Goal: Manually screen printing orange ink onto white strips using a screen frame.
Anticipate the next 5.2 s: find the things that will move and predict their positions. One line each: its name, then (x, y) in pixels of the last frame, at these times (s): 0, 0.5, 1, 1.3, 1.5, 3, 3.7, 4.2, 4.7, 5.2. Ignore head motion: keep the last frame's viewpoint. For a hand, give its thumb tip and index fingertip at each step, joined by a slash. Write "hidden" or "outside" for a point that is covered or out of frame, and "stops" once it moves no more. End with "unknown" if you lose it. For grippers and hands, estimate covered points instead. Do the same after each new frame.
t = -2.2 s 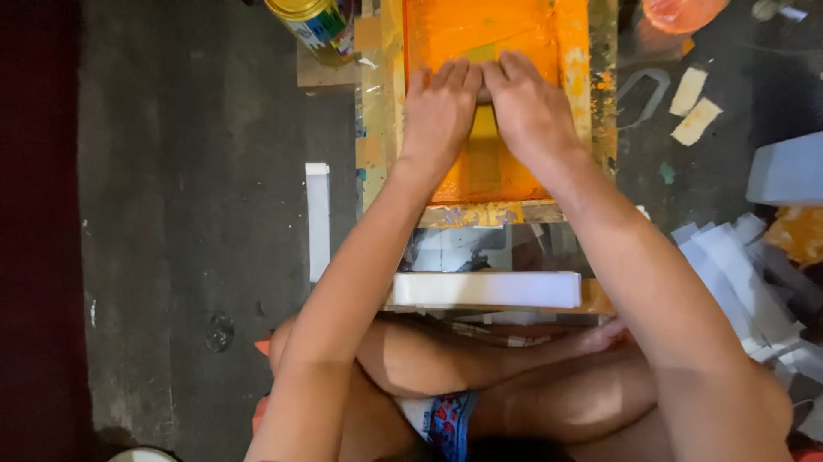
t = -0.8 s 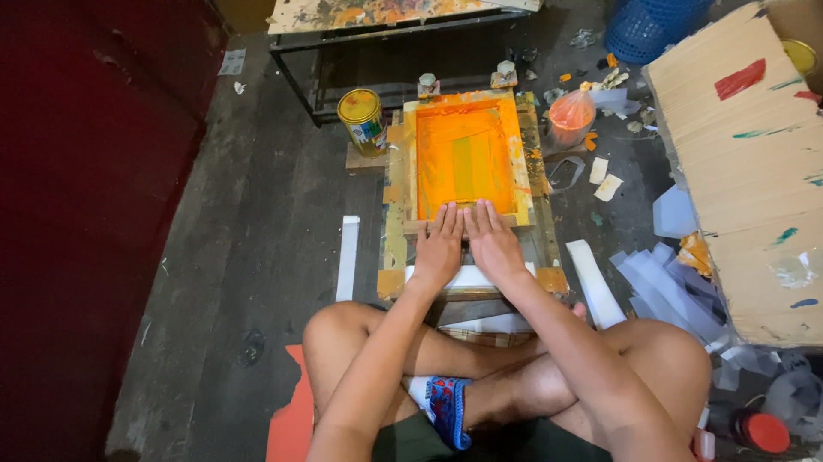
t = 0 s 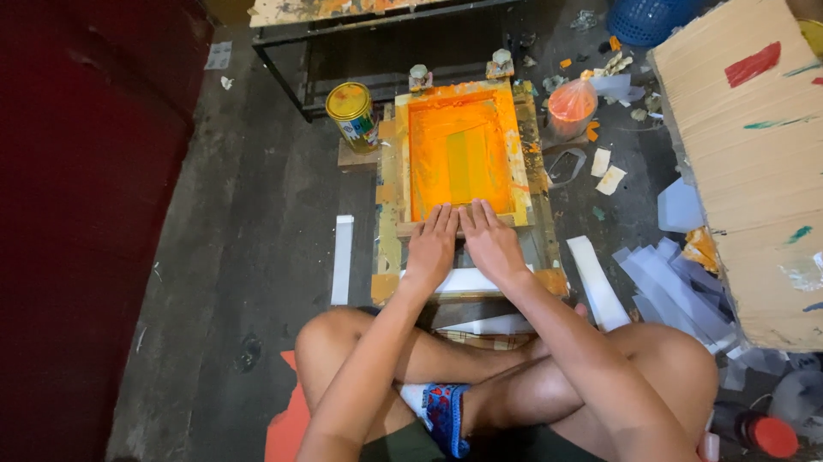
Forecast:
wooden squeegee: (459, 227) (457, 214) (447, 148) (449, 157) (450, 176) (457, 227) (453, 227) (457, 206) (448, 151) (461, 183)
left hand: (447, 237)/(456, 209) (446, 210)/(450, 201) (441, 146)/(438, 126) (437, 157)/(439, 143) (437, 171)/(445, 166) (458, 249)/(456, 214) (454, 244)/(453, 210) (441, 207)/(448, 203) (440, 146)/(440, 129) (443, 179)/(454, 180)
right hand: (472, 241)/(463, 209) (466, 201)/(462, 197) (450, 139)/(448, 125) (454, 149)/(452, 137) (459, 169)/(454, 168) (471, 239)/(463, 212) (466, 230)/(456, 211) (471, 201)/(463, 207) (456, 146)/(450, 128) (480, 182)/(472, 182)

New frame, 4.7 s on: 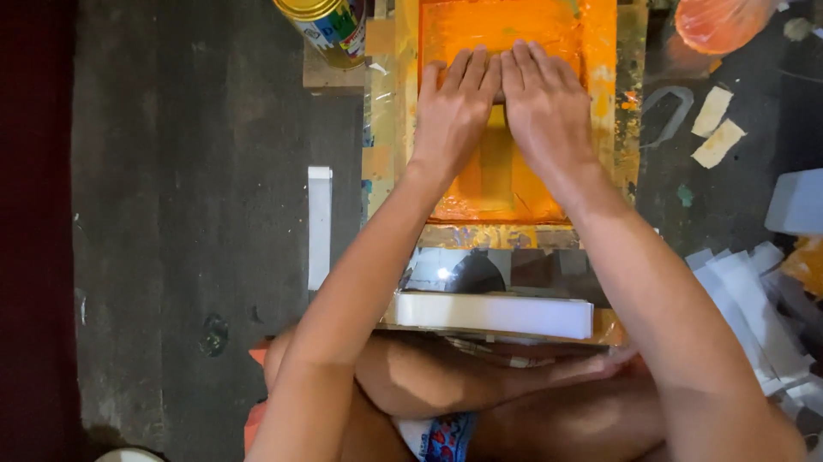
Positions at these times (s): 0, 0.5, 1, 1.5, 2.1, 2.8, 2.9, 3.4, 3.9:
wooden squeegee: (499, 98) (513, 156) (511, 215) (510, 233) (506, 232) (505, 245) (504, 245) (503, 130) (503, 107)
left hand: (485, 85)/(490, 55) (485, 150)/(503, 150) (486, 207)/(493, 211) (507, 259)/(510, 218) (499, 257)/(507, 216) (495, 251)/(509, 226) (493, 239)/(506, 225) (490, 126)/(496, 90) (483, 101)/(492, 75)
right hand: (515, 90)/(509, 53) (546, 158)/(532, 152) (541, 232)/(530, 218) (527, 260)/(525, 217) (531, 253)/(517, 217) (530, 251)/(517, 219) (530, 242)/(513, 215) (525, 127)/(515, 88) (523, 100)/(514, 67)

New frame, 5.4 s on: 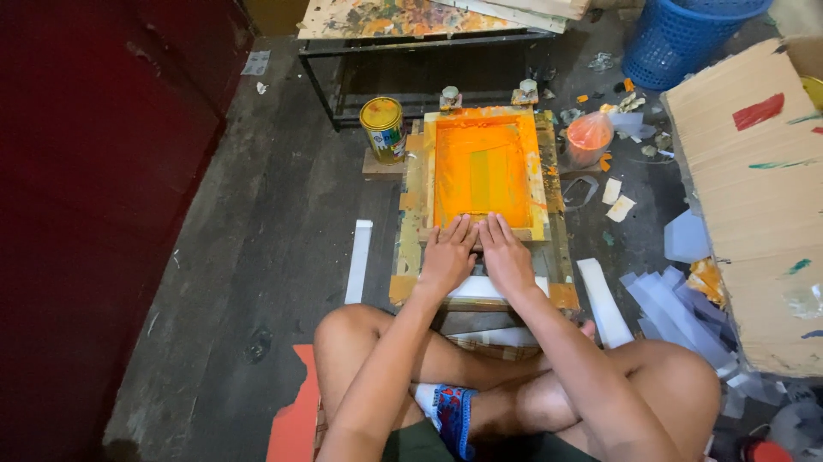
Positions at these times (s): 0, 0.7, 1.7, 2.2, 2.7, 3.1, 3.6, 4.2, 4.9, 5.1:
wooden squeegee: (477, 235) (474, 233) (468, 168) (472, 163) (479, 202) (482, 224) (483, 234) (482, 235) (478, 228) (478, 228)
left hand: (473, 256)/(476, 226) (469, 254)/(475, 223) (461, 168)/(463, 152) (462, 160)/(465, 146) (466, 204)/(469, 202) (468, 230)/(470, 228) (479, 256)/(481, 221) (478, 259)/(480, 222) (477, 247)/(478, 212) (473, 223)/(476, 217)
right hand: (491, 247)/(482, 221) (490, 242)/(479, 219) (474, 159)/(472, 148) (482, 157)/(476, 144) (495, 202)/(491, 208) (495, 232)/(492, 228) (497, 250)/(489, 219) (494, 250)/(486, 222) (487, 241)/(484, 211) (487, 223)/(480, 213)

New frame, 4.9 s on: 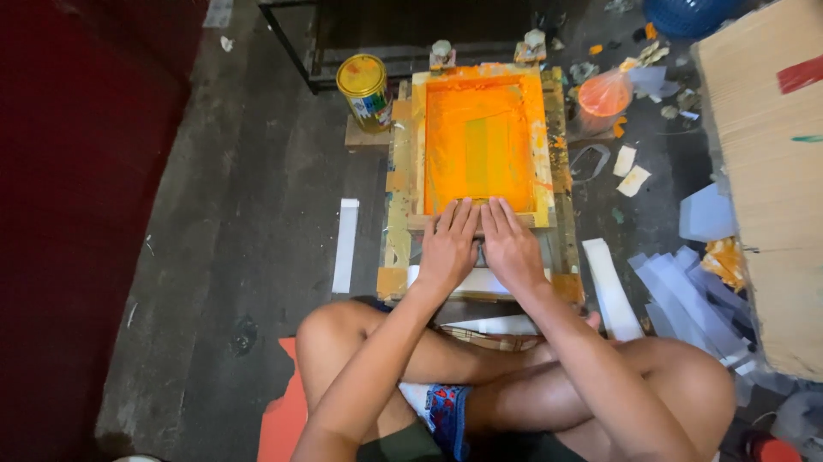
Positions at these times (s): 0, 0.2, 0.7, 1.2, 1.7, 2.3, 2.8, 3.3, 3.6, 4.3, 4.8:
wooden squeegee: (477, 222) (478, 221) (472, 146) (475, 152) (480, 205) (483, 223) (482, 224) (479, 224) (479, 221) (476, 138) (474, 153)
left hand: (476, 242)/(477, 204) (472, 216)/(475, 210) (464, 142)/(467, 120) (460, 157)/(467, 141) (458, 207)/(468, 212) (479, 248)/(482, 211) (469, 247)/(483, 212) (475, 249)/(481, 212) (472, 236)/(479, 207) (467, 139)/(470, 116) (461, 152)/(468, 146)
right hand: (488, 235)/(484, 204) (487, 216)/(480, 204) (480, 140)/(475, 121) (485, 145)/(481, 139) (502, 208)/(489, 208) (495, 243)/(490, 209) (491, 247)/(489, 211) (499, 243)/(486, 211) (497, 235)/(485, 207) (483, 130)/(480, 113) (490, 150)/(481, 145)

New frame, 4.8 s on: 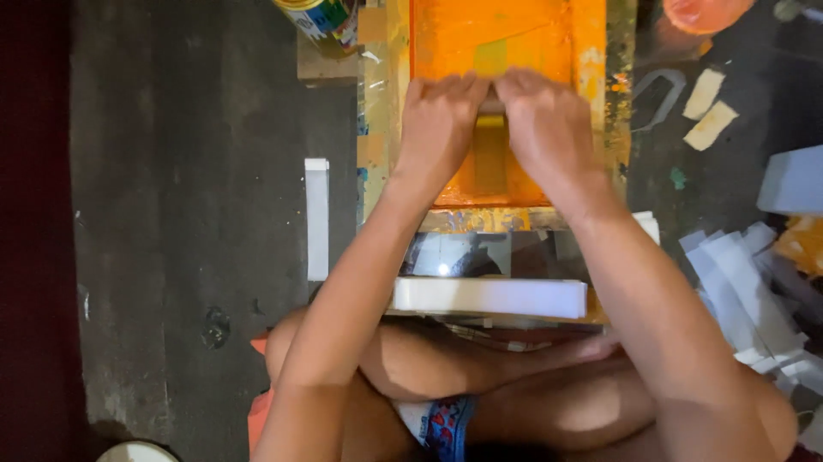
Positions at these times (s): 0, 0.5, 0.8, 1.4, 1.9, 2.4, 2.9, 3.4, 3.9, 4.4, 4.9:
wooden squeegee: (491, 104) (495, 181) (498, 195) (501, 214) (497, 209) (494, 210) (493, 194) (481, 64) (488, 135) (500, 190) (498, 207)
left hand: (469, 102)/(481, 90) (475, 182)/(481, 179) (475, 194)/(489, 186) (492, 240)/(499, 196) (491, 236)/(498, 193) (484, 239)/(495, 196) (473, 188)/(489, 179) (470, 56)/(471, 25) (466, 129)/(483, 126) (469, 189)/(483, 186) (492, 237)/(494, 190)
right hand: (517, 100)/(503, 87) (532, 197)/(514, 193) (529, 205)/(514, 205) (527, 238)/(510, 200) (520, 237)/(510, 197) (517, 230)/(504, 192) (515, 188)/(505, 178) (492, 52)/(488, 22) (516, 132)/(489, 126) (535, 212)/(512, 194) (516, 230)/(506, 189)

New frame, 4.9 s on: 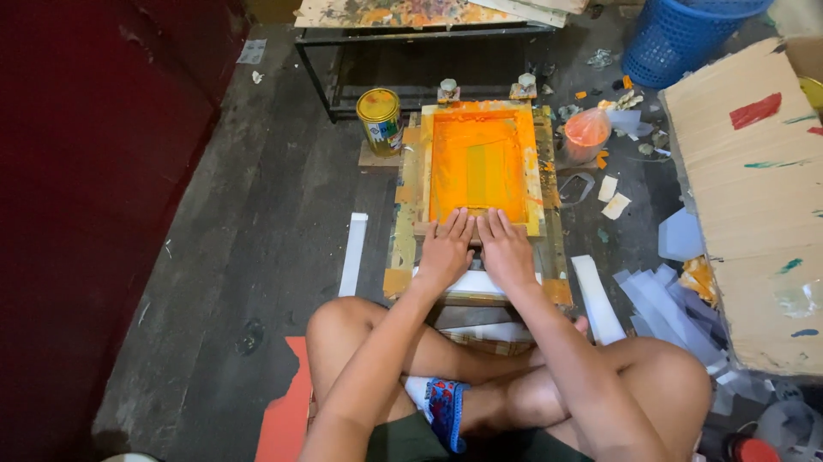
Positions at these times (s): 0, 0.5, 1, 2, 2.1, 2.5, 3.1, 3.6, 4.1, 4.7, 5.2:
wooden squeegee: (475, 230) (474, 231) (473, 231) (471, 172) (470, 164) (470, 164) (481, 217) (482, 230) (480, 232) (478, 231) (474, 229)
left hand: (471, 253)/(471, 218) (471, 254)/(472, 217) (468, 254)/(471, 218) (464, 169)/(466, 150) (462, 162)/(464, 143) (460, 159)/(463, 145) (461, 217)/(464, 219) (477, 244)/(479, 215) (476, 250)/(478, 218) (471, 242)/(477, 215) (465, 233)/(465, 226)
right hand: (487, 246)/(479, 217) (487, 246)/(480, 218) (487, 245)/(479, 218) (481, 170)/(478, 147) (478, 160)/(475, 140) (477, 159)/(473, 145) (496, 215)/(485, 219) (493, 242)/(485, 214) (490, 248)/(484, 217) (490, 245)/(483, 217) (488, 226)/(484, 230)

